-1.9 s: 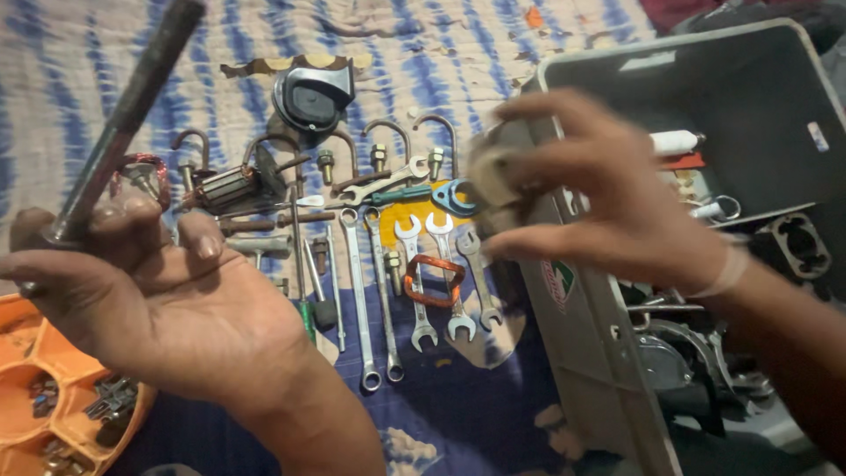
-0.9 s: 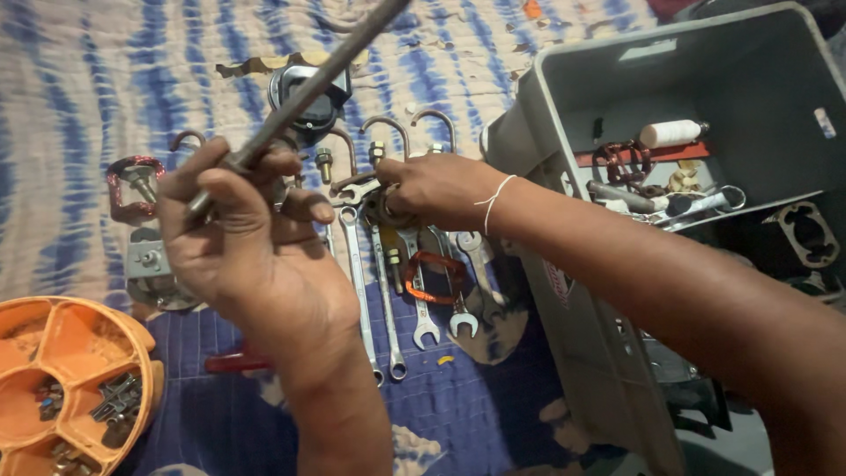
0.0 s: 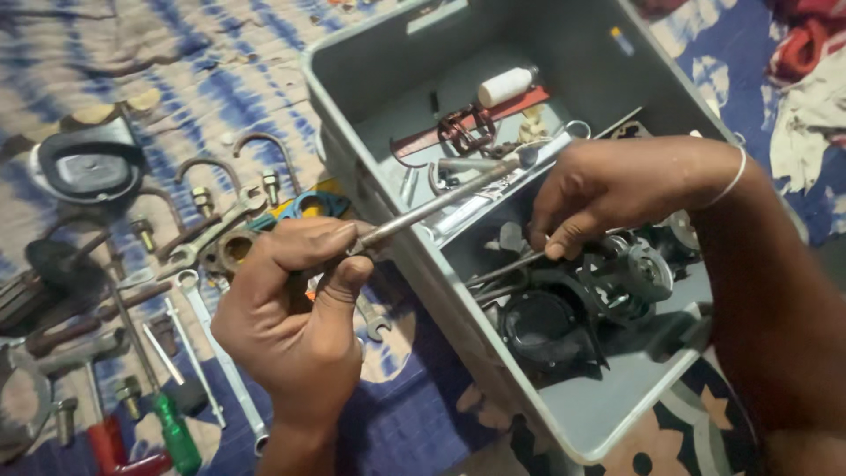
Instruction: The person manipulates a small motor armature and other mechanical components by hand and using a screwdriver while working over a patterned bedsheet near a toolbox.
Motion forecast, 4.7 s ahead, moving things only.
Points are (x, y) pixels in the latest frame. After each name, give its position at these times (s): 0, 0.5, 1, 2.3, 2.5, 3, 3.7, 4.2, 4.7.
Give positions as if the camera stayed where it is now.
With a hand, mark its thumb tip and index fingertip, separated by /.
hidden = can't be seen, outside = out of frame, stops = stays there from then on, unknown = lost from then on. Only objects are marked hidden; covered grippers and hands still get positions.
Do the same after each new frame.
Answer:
straight steel shaft with collar: (416, 214) (412, 184) (419, 190) (357, 173) (351, 172) (332, 178) (347, 189) (341, 192) (335, 191)
long bent rod with looped end: (535, 259) (539, 259) (539, 259) (539, 259) (539, 259) (539, 259) (539, 259) (551, 261) (586, 267)
black housing with pipe spout: hidden hidden hidden (496, 242) (506, 236) (590, 218) (559, 227) (526, 231) (529, 249)
left hand: (363, 251)/(339, 250) (359, 222)/(329, 219) (367, 218)/(342, 224) (304, 214)/(283, 221) (300, 211)/(281, 221) (283, 203)/(261, 218) (300, 214)/(275, 214) (293, 212)/(268, 213) (288, 211)/(262, 212)
right hand: (553, 261)/(538, 255) (540, 240)/(538, 232) (530, 266)/(551, 253) (520, 260)/(517, 219) (517, 206)/(533, 202) (613, 122)/(623, 97) (584, 218)/(579, 205) (538, 269)/(571, 235) (564, 276)/(562, 264)

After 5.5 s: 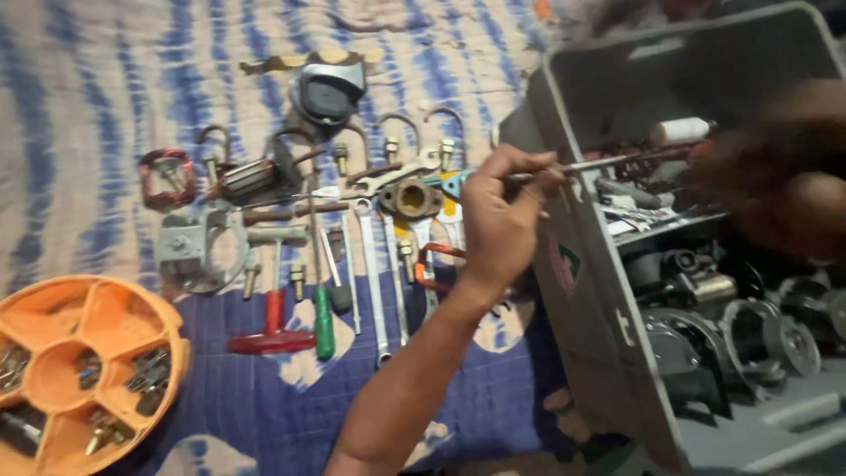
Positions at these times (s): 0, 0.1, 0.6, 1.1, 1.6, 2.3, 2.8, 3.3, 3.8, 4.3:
straight steel shaft with collar: (595, 165) (592, 164) (578, 156) (568, 159) (572, 153) (598, 157) hidden hidden hidden (583, 172)
long bent rod with looped end: (529, 219) (489, 202) (325, 120) (358, 130) (359, 156) (357, 151) (346, 46) (384, 73) stops
left hand: (548, 174)/(549, 167) (540, 178)/(540, 169) (548, 179)/(537, 159) (543, 181)/(534, 158) (545, 189)/(538, 170) (540, 175)/(542, 163) (544, 175)/(541, 170) (527, 177)/(533, 151) (536, 171)/(542, 162) (534, 156)/(540, 160)
right hand: (656, 169)/(622, 138) (523, 185)/(483, 150) (300, 131)/(276, 125) (342, 135)/(316, 133) (359, 143)/(324, 139) (405, 142)/(407, 143) (385, 36)/(394, 36) (446, 73)/(427, 74) (456, 82)/(419, 80) unknown

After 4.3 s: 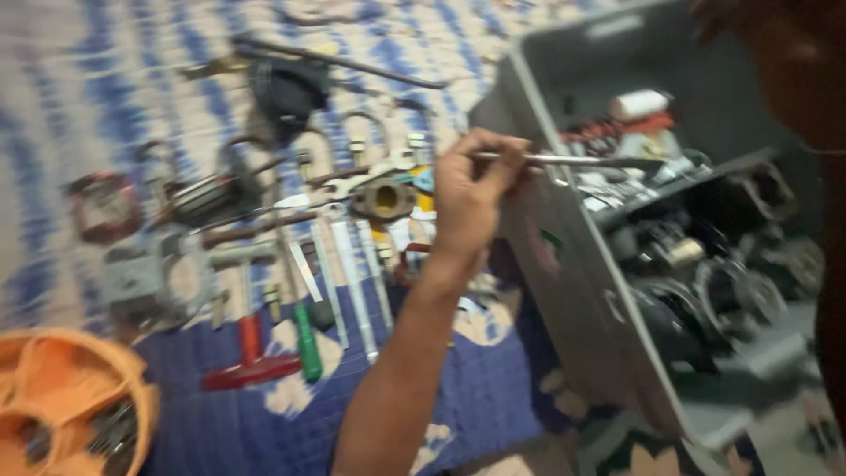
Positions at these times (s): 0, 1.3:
straight steel shaft with collar: (568, 161) (606, 185)
left hand: (519, 148)/(524, 151) (564, 173)/(555, 173)

